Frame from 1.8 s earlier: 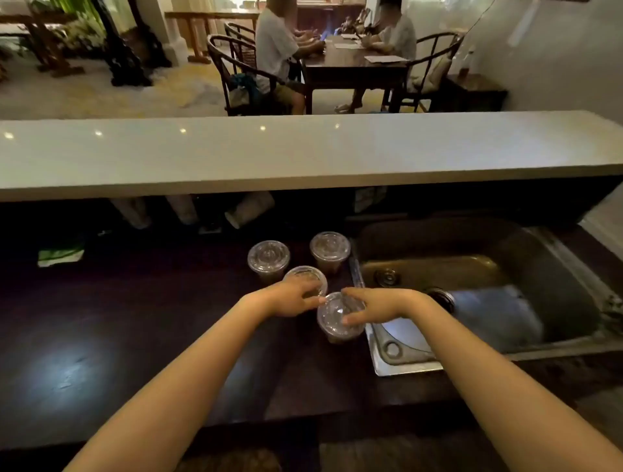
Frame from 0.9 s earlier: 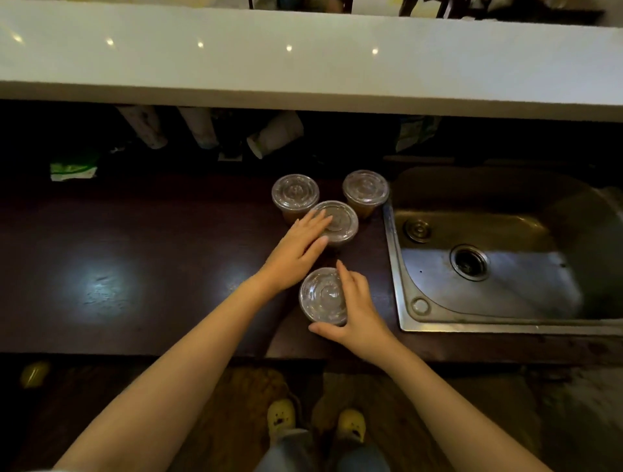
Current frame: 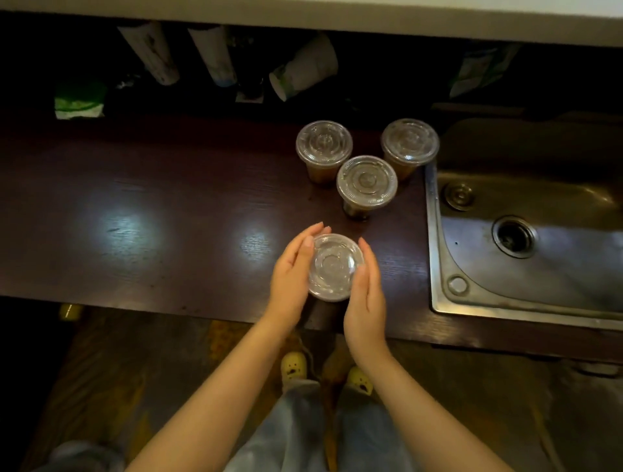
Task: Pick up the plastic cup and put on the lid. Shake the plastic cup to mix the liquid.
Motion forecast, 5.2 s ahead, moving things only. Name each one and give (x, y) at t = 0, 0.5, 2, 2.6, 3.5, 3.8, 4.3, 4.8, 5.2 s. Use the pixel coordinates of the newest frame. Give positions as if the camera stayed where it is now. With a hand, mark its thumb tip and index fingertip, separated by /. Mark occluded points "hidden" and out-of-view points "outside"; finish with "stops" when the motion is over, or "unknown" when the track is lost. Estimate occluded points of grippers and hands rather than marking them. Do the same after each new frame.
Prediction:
lidded clear plastic cup of amber drink: (334, 268) (319, 262) (318, 253) (315, 250) (308, 244) (329, 216) (371, 139) (375, 63) (363, 67)
left hand: (311, 240)/(323, 227) (309, 251)/(307, 225) (336, 241)/(323, 201) (312, 224)/(298, 200) (327, 224)/(307, 201) (354, 187)/(328, 168) (393, 43)/(330, 9) (378, 74)/outside (367, 117)/outside
right hand: (360, 264)/(361, 238) (326, 245)/(321, 217) (307, 281)/(310, 235) (303, 280)/(310, 230) (302, 275)/(296, 231) (313, 256)/(312, 207) (341, 185)/(375, 87) (384, 117)/outside (406, 25)/(372, 42)

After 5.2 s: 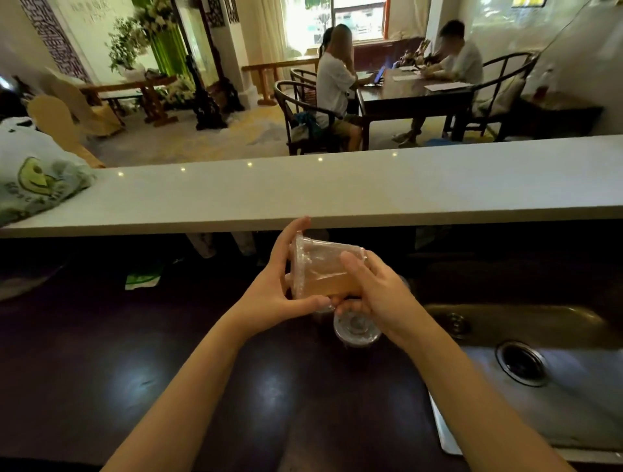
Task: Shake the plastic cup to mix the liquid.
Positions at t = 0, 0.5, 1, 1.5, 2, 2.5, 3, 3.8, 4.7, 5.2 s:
lidded clear plastic cup of amber drink: (326, 272) (334, 277) (346, 270) (350, 267) (349, 261) (351, 260) (348, 251) (332, 208) (353, 179) (347, 184)
left hand: (331, 298)/(310, 218) (318, 274)/(323, 238) (345, 289)/(326, 216) (346, 279)/(338, 231) (351, 285)/(327, 199) (344, 276)/(336, 214) (356, 284)/(340, 213) (331, 228)/(321, 188) (346, 183)/(331, 163) (342, 177)/(348, 176)
right hand: (342, 256)/(332, 254) (334, 301)/(343, 244) (359, 267)/(359, 251) (352, 288)/(361, 236) (365, 254)/(358, 246) (364, 245)/(363, 221) (366, 240)/(341, 231) (311, 199)/(323, 169) (340, 165)/(351, 149) (348, 174)/(352, 128)

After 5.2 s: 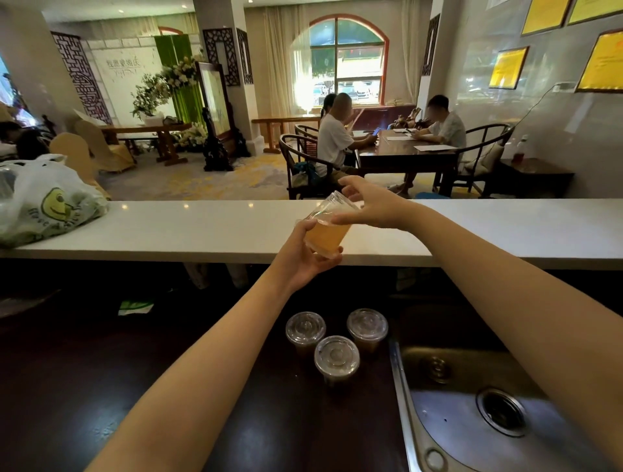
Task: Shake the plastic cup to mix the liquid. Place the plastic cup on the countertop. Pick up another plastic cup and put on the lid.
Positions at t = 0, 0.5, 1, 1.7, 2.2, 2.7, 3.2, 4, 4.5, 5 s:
lidded clear plastic cup of amber drink: (329, 226) (320, 217) (309, 215) (263, 244) (233, 321) (229, 340) (229, 337) (222, 338) stops
lidded clear plastic cup of reddish-brown drink: (306, 333) (306, 333) (306, 333) (306, 333) (306, 333) (305, 333) (274, 361) (267, 387) (268, 389) (277, 392)
left hand: (324, 220)/(331, 220) (324, 207)/(312, 181) (323, 206)/(329, 167) (279, 239)/(278, 208) (240, 335)/(239, 299) (237, 355)/(235, 317) (237, 353)/(234, 314) (251, 374)/(257, 360) (247, 368)/(261, 357) (252, 367)/(261, 358)
right hand: (329, 217)/(335, 182) (318, 233)/(314, 196) (296, 222)/(307, 204) (253, 260)/(268, 231) (272, 340)/(286, 299) (291, 350)/(301, 308) (260, 385)/(268, 333) (278, 367)/(268, 358) (285, 374)/(278, 360) (297, 372)/(291, 362)

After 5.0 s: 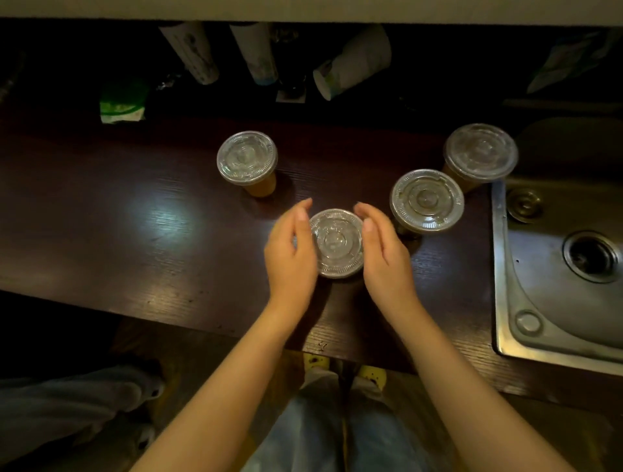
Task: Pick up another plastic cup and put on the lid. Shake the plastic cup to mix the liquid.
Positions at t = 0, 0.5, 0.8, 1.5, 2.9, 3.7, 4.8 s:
lidded clear plastic cup of reddish-brown drink: (337, 243) (337, 240) (341, 245) (344, 241) (327, 235) (360, 180) outside
left hand: (300, 212)/(311, 198) (310, 217)/(327, 202) (334, 214)/(347, 203) (374, 218)/(367, 195) (353, 213)/(347, 194) (402, 108)/(399, 95) unknown
right hand: (367, 222)/(355, 205) (363, 221)/(348, 207) (364, 245)/(361, 223) (331, 269)/(338, 215) (318, 269)/(326, 215) (334, 217)/(363, 145) unknown

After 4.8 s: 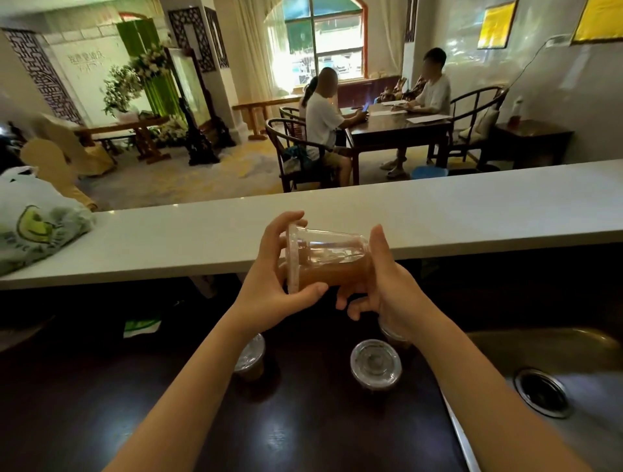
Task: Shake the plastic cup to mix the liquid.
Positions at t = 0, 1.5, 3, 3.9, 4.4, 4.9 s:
lidded clear plastic cup of reddish-brown drink: (328, 260) (321, 254) (323, 187) (344, 153) (328, 169) (315, 144)
left hand: (328, 284)/(305, 211) (312, 244)/(303, 212) (330, 208)/(320, 175) (347, 168)/(336, 139) (323, 154)/(327, 165) (328, 124)/(328, 127)
right hand: (371, 229)/(324, 252) (321, 269)/(329, 224) (307, 182)/(318, 154) (326, 142)/(340, 126) (326, 163)/(335, 124) (308, 171)/(313, 144)

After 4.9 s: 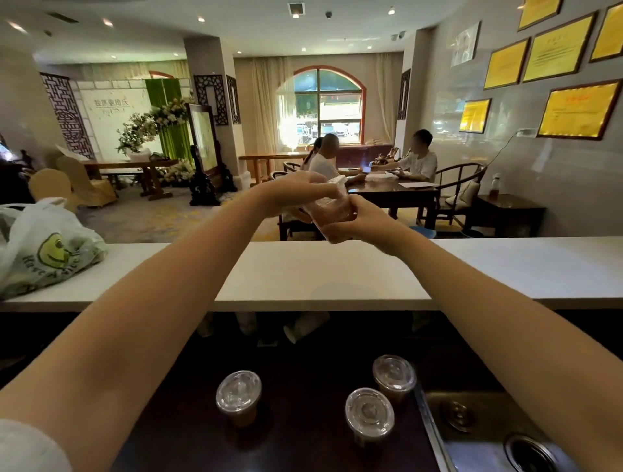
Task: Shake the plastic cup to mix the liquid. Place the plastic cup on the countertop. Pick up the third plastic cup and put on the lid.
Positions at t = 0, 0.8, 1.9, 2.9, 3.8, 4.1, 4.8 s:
lidded clear plastic cup of reddish-brown drink: (331, 207) (311, 239) (305, 373) (302, 379) stops
lidded clear plastic cup of dark drink: (369, 417) (369, 417) (363, 412) (354, 450) (362, 463) (361, 464) (356, 467)
left hand: (342, 193)/(341, 195) (330, 234)/(328, 208) (314, 390)/(307, 351) (321, 386)/(314, 361) (339, 435)/(351, 427) (343, 430)/(356, 423) (330, 448)/(335, 435)
right hand: (323, 228)/(328, 206) (299, 250)/(315, 232) (346, 426)/(350, 382) (335, 461)/(347, 411) (377, 444)/(364, 431) (380, 453)/(372, 436) (374, 434)/(352, 433)

